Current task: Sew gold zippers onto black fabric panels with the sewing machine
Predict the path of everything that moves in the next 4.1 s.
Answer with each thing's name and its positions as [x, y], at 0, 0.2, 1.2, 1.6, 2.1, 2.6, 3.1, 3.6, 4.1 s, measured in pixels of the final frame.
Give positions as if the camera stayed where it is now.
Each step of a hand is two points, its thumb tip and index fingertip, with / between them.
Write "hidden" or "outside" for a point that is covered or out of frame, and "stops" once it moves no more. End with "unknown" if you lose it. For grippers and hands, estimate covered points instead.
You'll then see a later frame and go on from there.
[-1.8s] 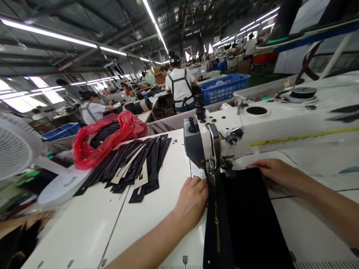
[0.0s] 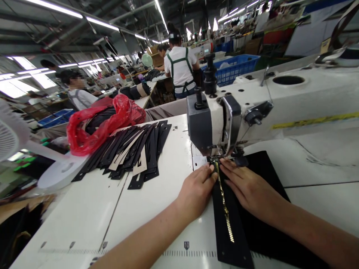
black fabric panel with gold zipper: [258, 208] [259, 210] [257, 199] [253, 187] [256, 190] [253, 187] [247, 180] [246, 176] [254, 181]
left hand: [214, 180]/[219, 174] [217, 181]/[220, 176] [219, 175]/[221, 172] [217, 185]/[221, 178] [216, 187]/[220, 179] [216, 180]/[220, 177] [210, 181]/[218, 172] [210, 183]/[221, 175] [218, 200]/[225, 188]
right hand: [229, 179]/[220, 166] [229, 179]/[219, 166] [229, 170]/[216, 163] [233, 198]/[221, 180] [236, 224]/[224, 194] [241, 219]/[223, 193] [226, 189]/[221, 180] [225, 184]/[226, 178] [237, 200]/[228, 197]

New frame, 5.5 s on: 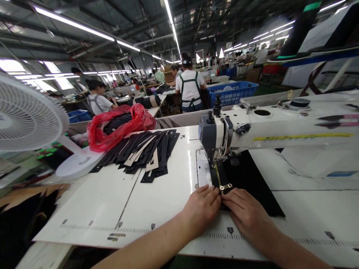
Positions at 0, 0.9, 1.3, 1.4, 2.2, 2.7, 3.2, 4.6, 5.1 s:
black fabric panel with gold zipper: [244, 182] [244, 180] [242, 175] [241, 174] [239, 171] [236, 174] [238, 172] [235, 167] [234, 164]
left hand: [219, 202]/[222, 197] [219, 192]/[222, 191] [219, 185]/[221, 183] [219, 183]/[220, 182] [218, 178]/[218, 178] [218, 180]/[221, 175] [218, 178]/[219, 176] [214, 175]/[216, 176] [213, 171]/[215, 172]
right hand: [229, 203]/[220, 202] [235, 204]/[220, 196] [232, 192]/[219, 186] [231, 189]/[219, 184] [223, 170]/[225, 171] [221, 164]/[226, 169] unknown

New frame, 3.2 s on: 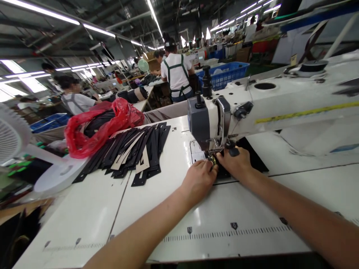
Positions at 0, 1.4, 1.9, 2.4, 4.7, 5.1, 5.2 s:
black fabric panel with gold zipper: [238, 161] [235, 156] [233, 153] [231, 154] [252, 178] [248, 180] [247, 180]
left hand: [217, 170]/[218, 167] [212, 168]/[214, 168] [211, 163]/[213, 164] [211, 164]/[213, 164] [259, 210]/[263, 191] [210, 169]/[213, 164] [210, 169]/[212, 164]

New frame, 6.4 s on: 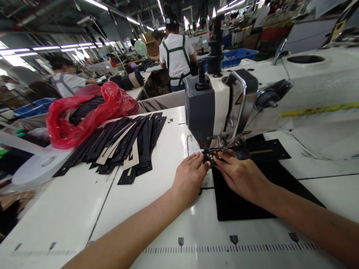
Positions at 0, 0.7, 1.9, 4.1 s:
black fabric panel with gold zipper: [255, 181] [257, 181] [257, 177] outside
left hand: [206, 167]/[211, 164] [207, 168]/[212, 163] [210, 162]/[211, 161] [189, 218]/[186, 212]
right hand: [221, 164]/[213, 160] [222, 162]/[214, 160] [221, 160]/[214, 161] [314, 210]/[284, 190]

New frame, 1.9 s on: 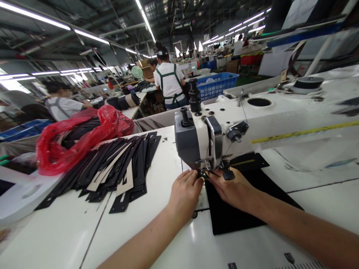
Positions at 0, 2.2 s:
black fabric panel with gold zipper: [247, 193] outside
left hand: [202, 181]/[204, 180] [183, 245]/[181, 239]
right hand: [213, 178]/[207, 179] [292, 224]/[268, 206]

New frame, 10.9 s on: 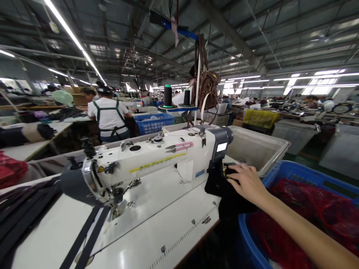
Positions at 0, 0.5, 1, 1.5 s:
black fabric panel with gold zipper: [231, 187] [163, 263] outside outside
right hand: [229, 175]/[228, 177] [170, 224]/[167, 238] outside/[125, 255] [157, 234]/[154, 239]

